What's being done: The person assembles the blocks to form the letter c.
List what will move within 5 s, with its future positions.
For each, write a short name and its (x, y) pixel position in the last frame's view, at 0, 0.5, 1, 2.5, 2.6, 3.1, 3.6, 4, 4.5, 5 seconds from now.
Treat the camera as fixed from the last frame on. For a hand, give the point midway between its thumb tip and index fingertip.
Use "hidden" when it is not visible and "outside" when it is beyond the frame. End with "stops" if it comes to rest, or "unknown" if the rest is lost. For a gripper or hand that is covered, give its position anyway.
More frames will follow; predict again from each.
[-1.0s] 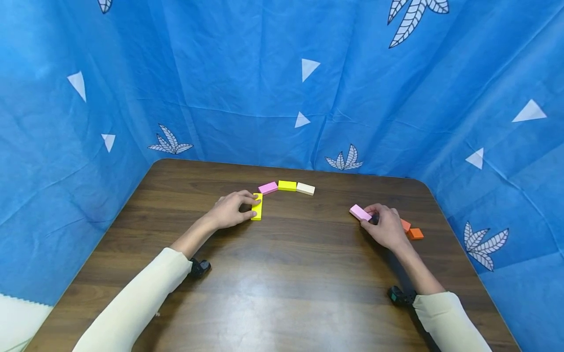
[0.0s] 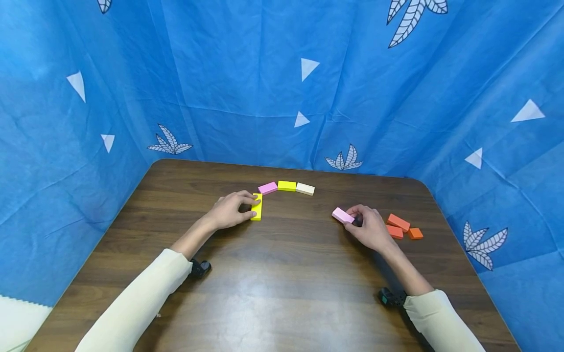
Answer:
light pink rectangular block: (343, 216) (334, 218) (322, 218) (295, 223) (291, 223) (281, 225) (271, 227) (266, 226) stops
right hand: (348, 220) (339, 221) (326, 222) (298, 227) (295, 227) (284, 229) (274, 231) (269, 230) (264, 231) (264, 230)

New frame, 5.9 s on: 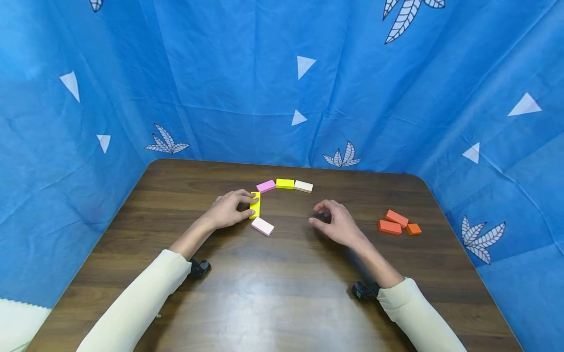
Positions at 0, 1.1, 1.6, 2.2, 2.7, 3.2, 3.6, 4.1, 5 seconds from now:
orange rectangular block: (390, 227) (390, 227) (391, 227) (392, 228) (392, 228) (389, 228) (386, 230) (381, 231) (360, 231)
right hand: (312, 217) (373, 223) (392, 226) (397, 231) (398, 232) (393, 231) (390, 233) (385, 234) (363, 233)

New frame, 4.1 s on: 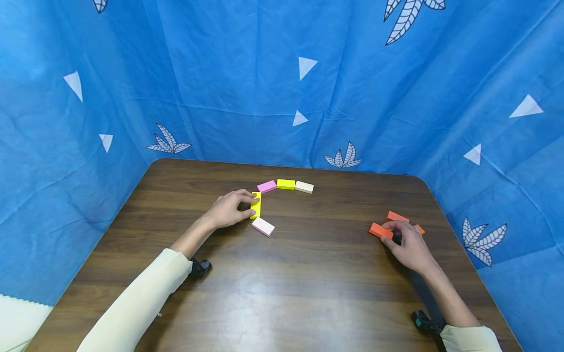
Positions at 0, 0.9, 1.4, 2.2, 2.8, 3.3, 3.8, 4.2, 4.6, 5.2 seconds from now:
orange rectangular block: (382, 232) (360, 232) (351, 231) (337, 231) (325, 232) (311, 231) (304, 232) (296, 232) (289, 232) (286, 234)
right hand: (385, 235) (364, 234) (354, 233) (339, 235) (327, 235) (311, 233) (304, 234) (296, 234) (290, 234) (287, 236)

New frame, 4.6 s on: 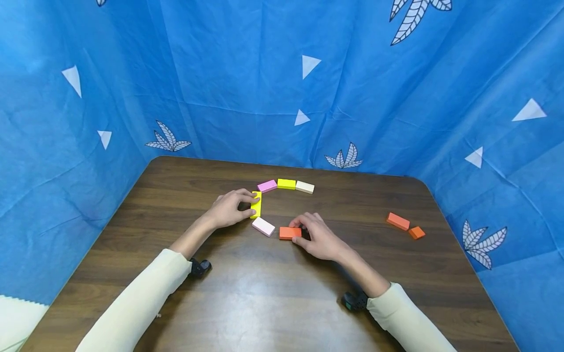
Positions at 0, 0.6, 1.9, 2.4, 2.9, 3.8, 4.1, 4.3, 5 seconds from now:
right hand: (291, 235) (287, 236) (295, 235) (320, 233) (344, 235) (395, 228) (401, 225) stops

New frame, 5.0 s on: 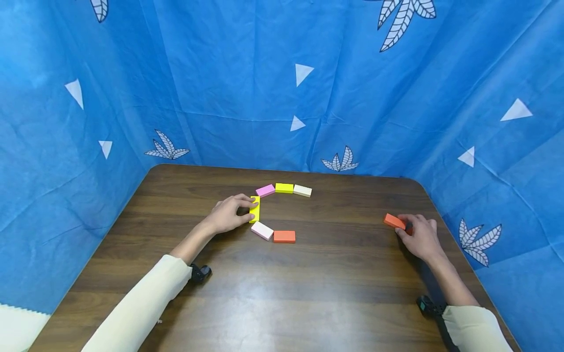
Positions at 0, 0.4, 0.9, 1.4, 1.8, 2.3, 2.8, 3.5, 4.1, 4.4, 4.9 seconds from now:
orange rectangular block: (395, 222) (393, 222) (391, 223) (387, 223) (382, 221) (375, 223) (368, 224) (358, 224) (352, 226) (348, 226) (343, 228)
right hand: (401, 225) (400, 225) (398, 225) (393, 226) (387, 223) (380, 224) (373, 225) (363, 225) (357, 228) (352, 228) (346, 230)

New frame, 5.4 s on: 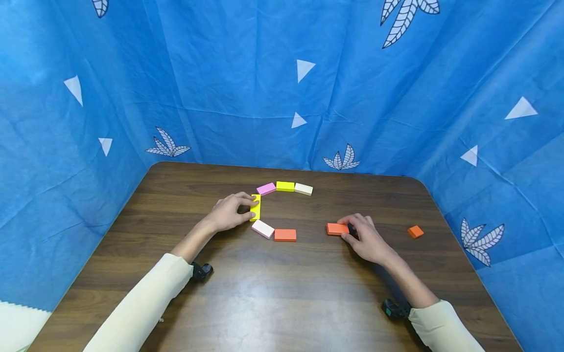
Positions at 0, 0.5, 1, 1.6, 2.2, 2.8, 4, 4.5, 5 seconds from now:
orange rectangular block: (337, 229) (331, 233) (323, 232) (311, 233) stops
right hand: (341, 232) (335, 236) (325, 235) (313, 235) (309, 233) (307, 233) (335, 229) (369, 231) (405, 227)

